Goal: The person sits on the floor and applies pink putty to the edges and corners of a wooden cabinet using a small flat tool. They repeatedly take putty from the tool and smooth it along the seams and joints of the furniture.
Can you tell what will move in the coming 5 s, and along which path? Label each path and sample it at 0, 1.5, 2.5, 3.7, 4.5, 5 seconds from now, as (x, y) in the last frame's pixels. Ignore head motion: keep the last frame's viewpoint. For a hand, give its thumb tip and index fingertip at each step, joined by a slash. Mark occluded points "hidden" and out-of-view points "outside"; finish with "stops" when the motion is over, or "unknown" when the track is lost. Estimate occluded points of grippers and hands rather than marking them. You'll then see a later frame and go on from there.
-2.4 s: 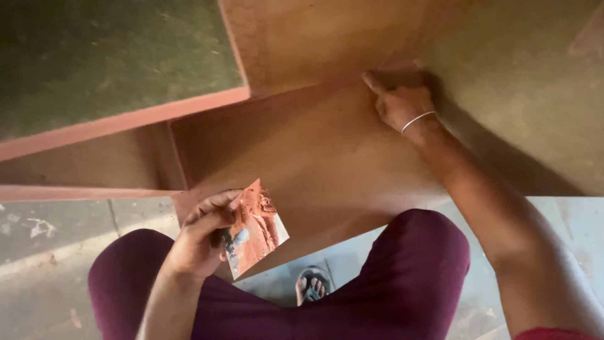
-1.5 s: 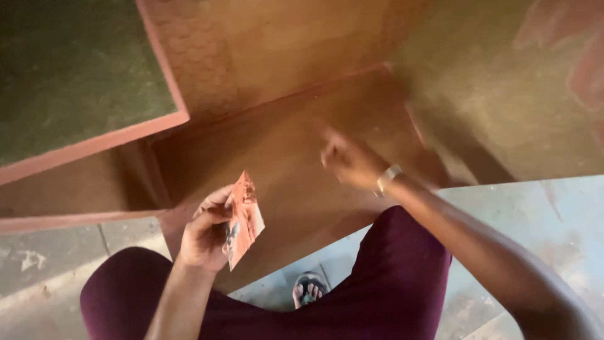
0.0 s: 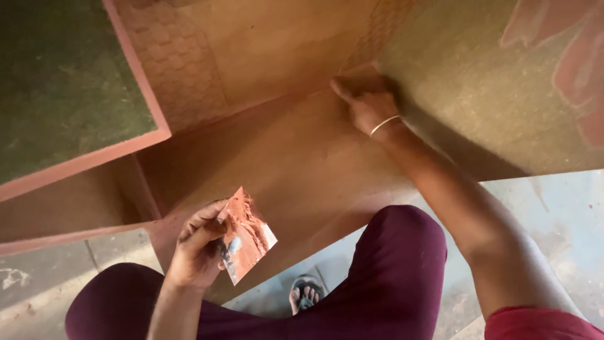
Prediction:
flat metal scraper with pink putty: (245, 235) (277, 244) (303, 246) (365, 146) (336, 163) (321, 178)
left hand: (220, 228)/(234, 204) (254, 234)/(270, 214) (290, 224)/(300, 206) (328, 129)/(345, 116) (296, 154)/(313, 138) (294, 165)/(309, 155)
right hand: (349, 100)/(342, 90) (328, 211)/(294, 189) (347, 229)/(303, 207) unknown

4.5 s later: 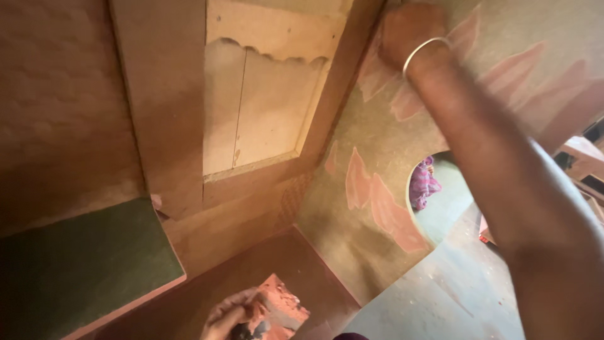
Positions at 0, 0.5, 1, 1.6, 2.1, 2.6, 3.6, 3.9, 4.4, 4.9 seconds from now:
flat metal scraper with pink putty: (276, 310) (260, 325) (271, 330) outside outside outside (305, 300) (309, 303) (299, 309) (301, 310)
left hand: (240, 312)/(252, 295) (235, 320)/(248, 308) (242, 326)/(254, 309) (242, 333)/(253, 312) outside/(278, 316) (260, 333)/(277, 315) (280, 295)/(288, 279) (284, 299)/(294, 283) (278, 306)/(286, 291) (280, 307)/(287, 293)
right hand: (390, 34)/(397, 28) (348, 135)/(353, 137) unknown

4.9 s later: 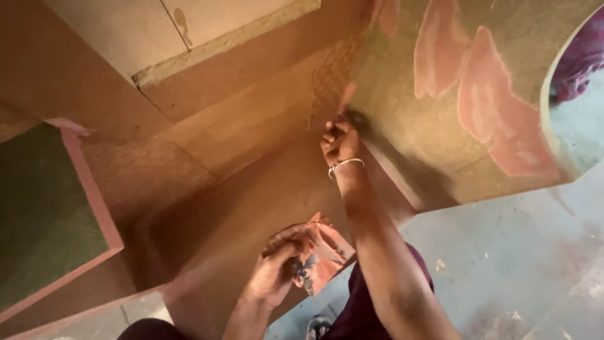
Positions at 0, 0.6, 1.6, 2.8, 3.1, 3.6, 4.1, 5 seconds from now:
flat metal scraper with pink putty: (321, 254) (298, 274) (310, 323) outside (320, 267) (319, 246) (302, 252) (307, 248)
left hand: (296, 247)/(308, 231) (277, 268)/(294, 251) (287, 306)/(308, 292) (298, 314)/(323, 291) (286, 256)/(302, 239) (291, 236)/(307, 222) (276, 238)/(291, 225) (281, 239)/(295, 222)
right hand: (339, 118)/(339, 114) (378, 57)/(374, 65) outside/(324, 291) outside/(333, 332) (390, 313)/(356, 293) (395, 28)/(411, 3) (356, 105)/(368, 102) (338, 165)/(329, 135)

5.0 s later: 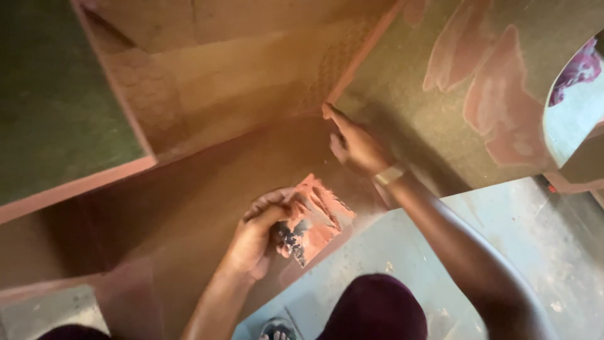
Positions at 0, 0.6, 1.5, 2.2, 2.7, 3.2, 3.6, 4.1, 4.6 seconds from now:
flat metal scraper with pink putty: (314, 220) (354, 234) (338, 260) (336, 251) (313, 230) (304, 231) (272, 237) (237, 226) (348, 320)
left hand: (286, 211)/(300, 194) (324, 222)/(341, 198) (319, 235)/(332, 216) (310, 229)/(328, 206) (291, 217)/(308, 197) (280, 216)/(292, 199) (248, 226)/(262, 205) (205, 226)/(217, 199) (294, 312)/(323, 271)
right hand: (335, 141)/(330, 109) (424, 226)/(384, 192) (417, 271)/(409, 232) (393, 265)/(363, 223) (324, 127)/(328, 108) (319, 109)/(322, 105) (400, 27)/(395, 33) outside (526, 330)/(458, 326)

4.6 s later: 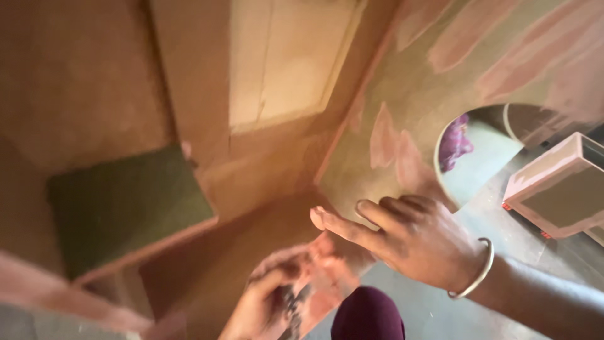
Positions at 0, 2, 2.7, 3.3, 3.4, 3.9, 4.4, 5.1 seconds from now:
flat metal scraper with pink putty: (321, 284) (332, 228) (292, 249) (290, 269) (289, 274) (285, 284) stops
left hand: (284, 277)/(303, 255) (303, 217)/(320, 202) (283, 233)/(295, 220) (278, 250)/(288, 238) (276, 254)/(286, 241) (274, 269)/(283, 256) (268, 278)/(276, 264) (273, 278)/(287, 260)
right hand: (374, 220)/(327, 199) outside (368, 108)/(390, 75) (328, 159)/(351, 138) (326, 162)/(349, 145) (309, 178)/(330, 163) (302, 177)/(311, 178) (349, 273)/(325, 253)

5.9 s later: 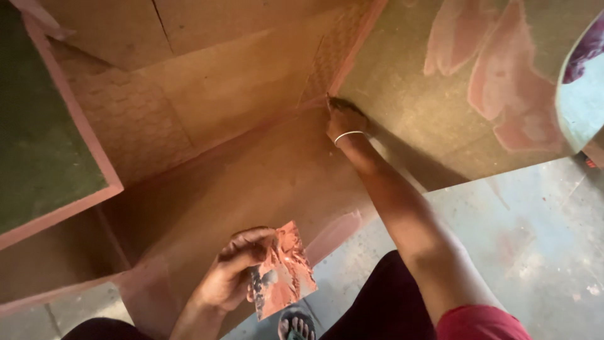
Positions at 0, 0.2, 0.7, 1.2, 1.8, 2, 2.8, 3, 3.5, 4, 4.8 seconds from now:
flat metal scraper with pink putty: (282, 271) (284, 268) (285, 265) (278, 268) (276, 265) (277, 265) (284, 261) (283, 261) (279, 261) (284, 287) (275, 257)
left hand: (260, 255)/(275, 235) (260, 250)/(271, 230) (266, 248)/(280, 237) (257, 251)/(271, 226) (254, 251)/(266, 230) (251, 256)/(263, 232) (259, 253)/(273, 232) (259, 251)/(275, 232) (259, 253)/(275, 231) (265, 271)/(277, 246) (251, 247)/(268, 230)
right hand: (334, 115)/(330, 97) (336, 123)/(340, 118) (318, 107)/(320, 103) (335, 260)/(300, 242) (332, 140)/(338, 114) (334, 123)/(337, 125) (321, 118)/(326, 97) (313, 115)/(315, 100) (314, 259)/(281, 227) (340, 287)/(305, 269) (316, 115)/(319, 103)

